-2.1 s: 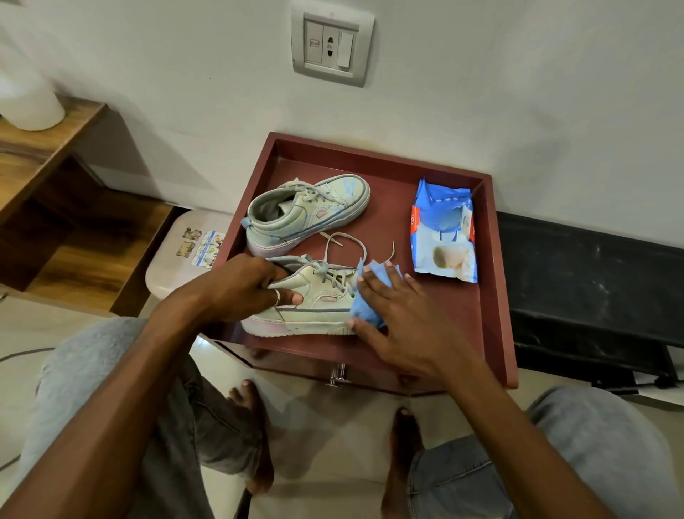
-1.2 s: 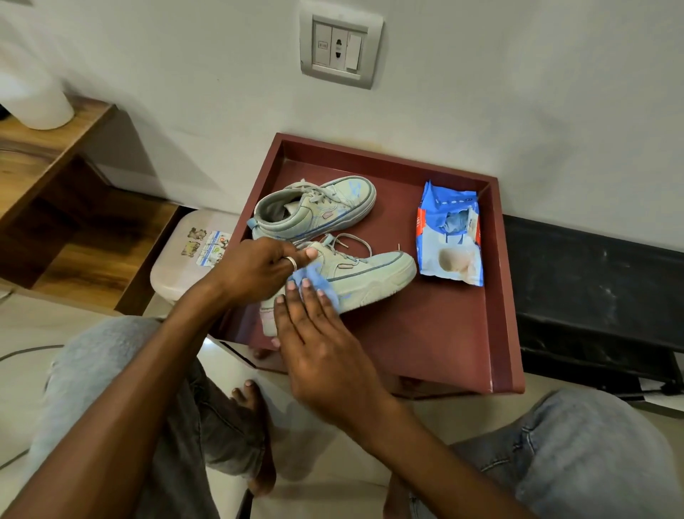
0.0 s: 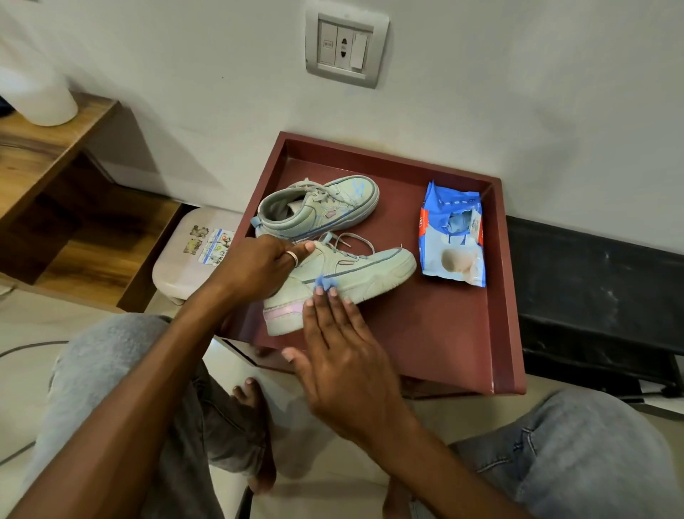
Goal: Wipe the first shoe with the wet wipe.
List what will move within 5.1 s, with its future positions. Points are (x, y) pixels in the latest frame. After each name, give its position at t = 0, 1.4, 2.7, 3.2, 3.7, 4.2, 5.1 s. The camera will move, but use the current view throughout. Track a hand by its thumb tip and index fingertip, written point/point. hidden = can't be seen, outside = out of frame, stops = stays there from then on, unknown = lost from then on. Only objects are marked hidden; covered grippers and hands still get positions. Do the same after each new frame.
pale green sneaker with pink heel patch: (338, 276) (334, 292) (334, 284) (334, 287) (335, 287) (338, 278) (348, 279)
blue wet wipe: (323, 282) (387, 274) (373, 270) (391, 267) (361, 284) (329, 293) (293, 283)
left hand: (311, 240)/(290, 266) (329, 270)/(307, 281) (327, 237)/(283, 270) (327, 245)/(289, 273) (324, 243)/(285, 270) (328, 239)/(281, 271) (332, 231)/(305, 260)
right hand: (290, 345)/(315, 300) (416, 291)/(390, 276) (405, 288)/(381, 274) (418, 287)/(395, 266) (383, 301)/(363, 286) (366, 303)/(343, 289) (309, 301)/(296, 283)

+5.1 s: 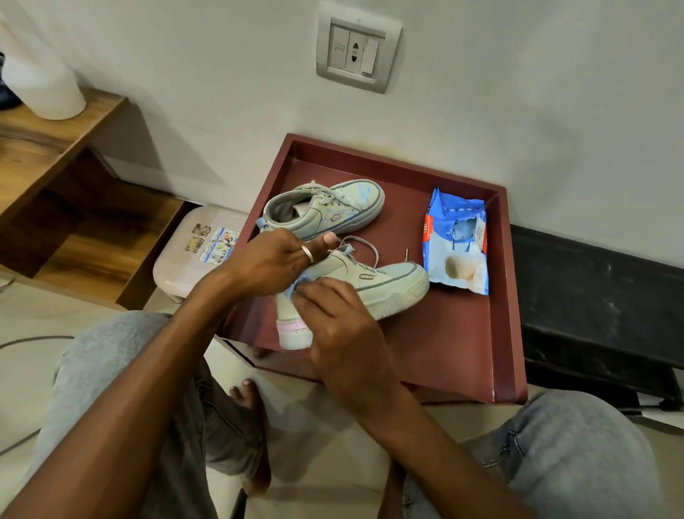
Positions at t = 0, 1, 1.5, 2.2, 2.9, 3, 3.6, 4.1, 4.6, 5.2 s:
pale green sneaker with pink heel patch: (353, 284) (337, 301) (341, 301) (339, 291) stops
blue wet wipe: (298, 286) (335, 274) (387, 289) (416, 270) (415, 258) (405, 264) (365, 276) (349, 288) (344, 293) (355, 280)
left hand: (339, 235)/(309, 262) (332, 241)/(291, 275) (337, 270)/(311, 286) (324, 253)/(303, 274) (322, 256)/(302, 277) (323, 254)/(302, 275) stops
right hand: (313, 304)/(301, 286) (362, 298)/(339, 273) (402, 292)/(394, 299) (433, 278)/(418, 257) (431, 290)/(417, 259) (420, 303)/(405, 271) (377, 317)/(365, 294) (389, 308)/(367, 285) (374, 296)/(356, 288) (387, 309)/(363, 294)

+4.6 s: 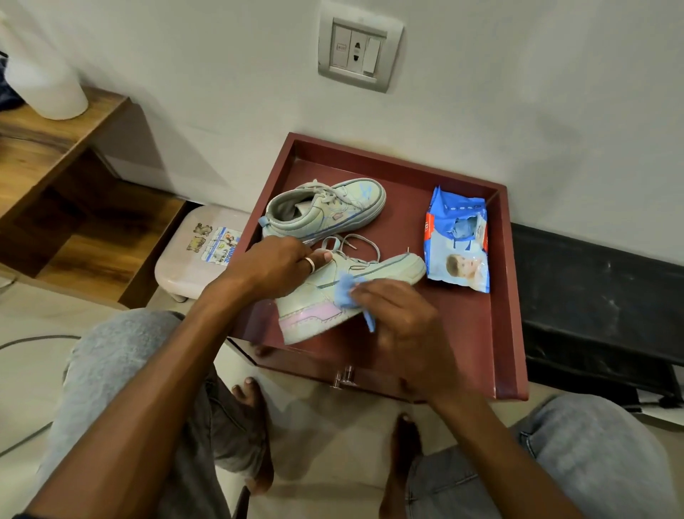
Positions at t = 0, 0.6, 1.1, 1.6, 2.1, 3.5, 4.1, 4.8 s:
pale green sneaker with pink heel patch: (339, 285) (342, 288) (345, 284) (346, 282) (348, 286) (423, 285) (396, 287) (369, 322)
blue wet wipe: (347, 291) (358, 278) (317, 298) (291, 320) (424, 263) (475, 319) (435, 331) (455, 331)
left hand: (329, 250)/(305, 273) (331, 250)/(303, 274) (331, 252)/(306, 272) (336, 249)/(305, 271) (334, 252)/(306, 276) (354, 252)/(353, 248) (327, 335)/(337, 299) (312, 347)/(310, 313)
right hand: (377, 294)/(358, 286) (390, 307)/(366, 291) (327, 326)/(312, 307) (305, 341)/(298, 328) (433, 274)/(433, 262) (488, 288)/(485, 275) (470, 299)/(453, 284) (469, 316)/(453, 311)

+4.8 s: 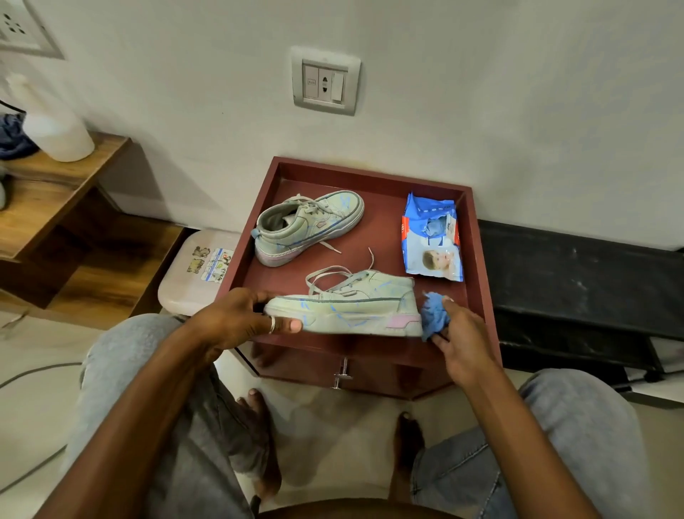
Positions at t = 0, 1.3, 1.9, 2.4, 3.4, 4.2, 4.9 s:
pale green sneaker with pink heel patch: (351, 308) (369, 309) (360, 314) (368, 299) (356, 312) stops
blue wet wipe: (433, 316) (310, 316) (372, 300) (357, 303) (381, 299) (401, 283) (384, 283)
left hand: (301, 330)/(300, 307) (312, 357)/(314, 314) (321, 359)/(321, 311) (322, 358)/(318, 305) (322, 347)/(318, 310) stops
right hand: (443, 300)/(430, 299) (319, 345)/(320, 316) (362, 328)/(371, 302) (348, 326)/(360, 301) (351, 325)/(365, 298) (386, 296)/(408, 275) (373, 309)/(385, 289)

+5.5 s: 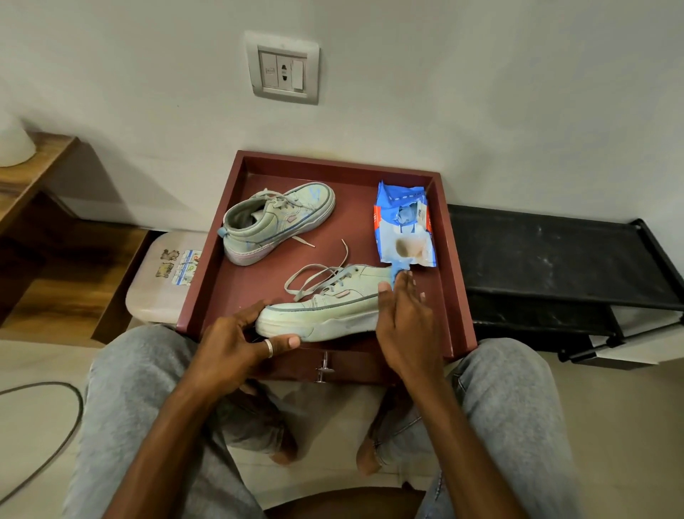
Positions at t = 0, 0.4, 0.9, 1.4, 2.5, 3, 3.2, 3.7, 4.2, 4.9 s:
blue wet wipe: (399, 271) (400, 276) (383, 278) (370, 278) (375, 279) (399, 278) (408, 274) (393, 278) (404, 275) (408, 274)
right hand: (382, 287)/(402, 268) (373, 292)/(401, 274) (344, 305)/(386, 281) (328, 309)/(377, 282) (328, 310)/(379, 286) (347, 301)/(397, 281) (370, 283)/(405, 274) (343, 304)/(389, 284) (370, 285)/(403, 276) (375, 281)/(397, 281)

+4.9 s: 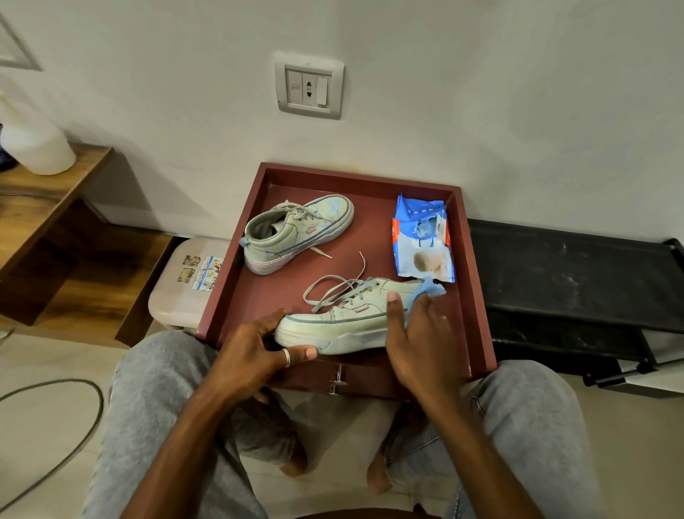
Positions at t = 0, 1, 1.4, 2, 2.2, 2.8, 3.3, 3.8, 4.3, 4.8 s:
blue wet wipe: (426, 290) (421, 289) (423, 292) (425, 296) (423, 299) (430, 299) (423, 299) (422, 306) (404, 301) (348, 299)
left hand: (313, 353)/(299, 308) (314, 355)/(300, 308) (317, 355)/(301, 310) (315, 352)/(299, 309) (315, 352)/(298, 307) (316, 349)/(301, 308) (316, 349)/(308, 311) (317, 349)/(307, 310) (318, 346)/(313, 314) (317, 339)/(312, 310)
right hand: (392, 296)/(414, 296) (412, 286)/(413, 301) (375, 309)/(420, 294) (398, 296)/(415, 300) (413, 291)/(409, 304) (387, 306)/(425, 294) (412, 294)/(410, 302) (406, 299)/(417, 305) (344, 334)/(392, 318) (299, 357)/(338, 304)

